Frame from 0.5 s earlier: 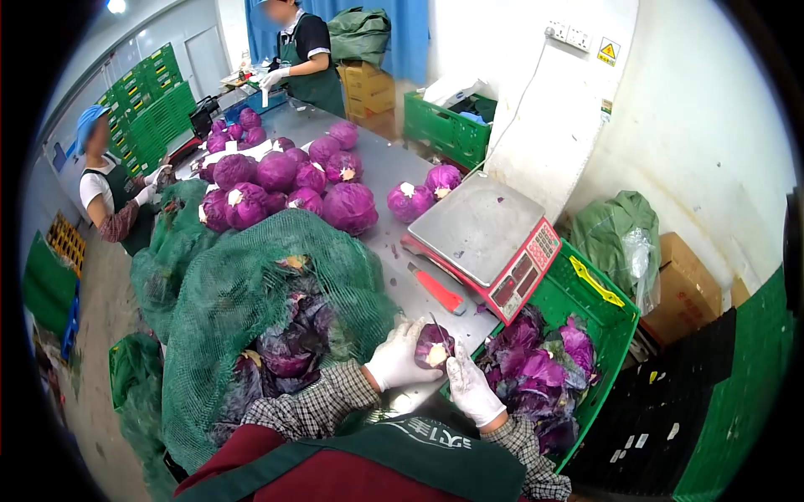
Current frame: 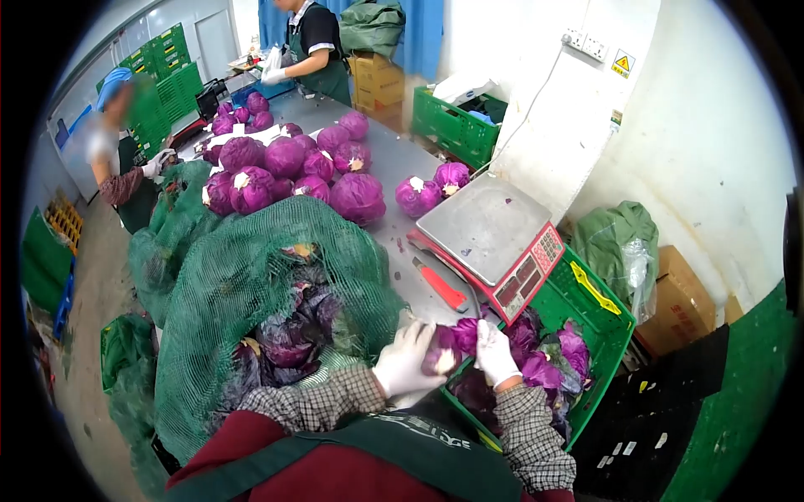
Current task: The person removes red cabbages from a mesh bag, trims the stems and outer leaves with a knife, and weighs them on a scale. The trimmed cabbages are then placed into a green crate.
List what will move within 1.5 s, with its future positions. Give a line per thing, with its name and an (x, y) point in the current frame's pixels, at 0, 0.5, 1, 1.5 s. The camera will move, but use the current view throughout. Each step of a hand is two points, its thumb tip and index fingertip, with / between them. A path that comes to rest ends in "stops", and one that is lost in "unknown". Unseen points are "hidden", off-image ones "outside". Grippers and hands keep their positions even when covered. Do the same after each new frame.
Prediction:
small red cabbage: (441, 350) (417, 350) (420, 342) (444, 357)
curved knife with wooden handle: (479, 320) (478, 364) (539, 388) (479, 362)
purple cabbage leaf: (466, 335) (459, 373) (518, 371) (542, 383)
left hand: (440, 380)/(431, 324) (420, 364)/(389, 322) (410, 340)/(403, 322) (443, 371)/(430, 320)
right hand: (473, 329)/(472, 329) (481, 371)/(474, 376) (545, 383)/(536, 387) (462, 370)/(469, 352)

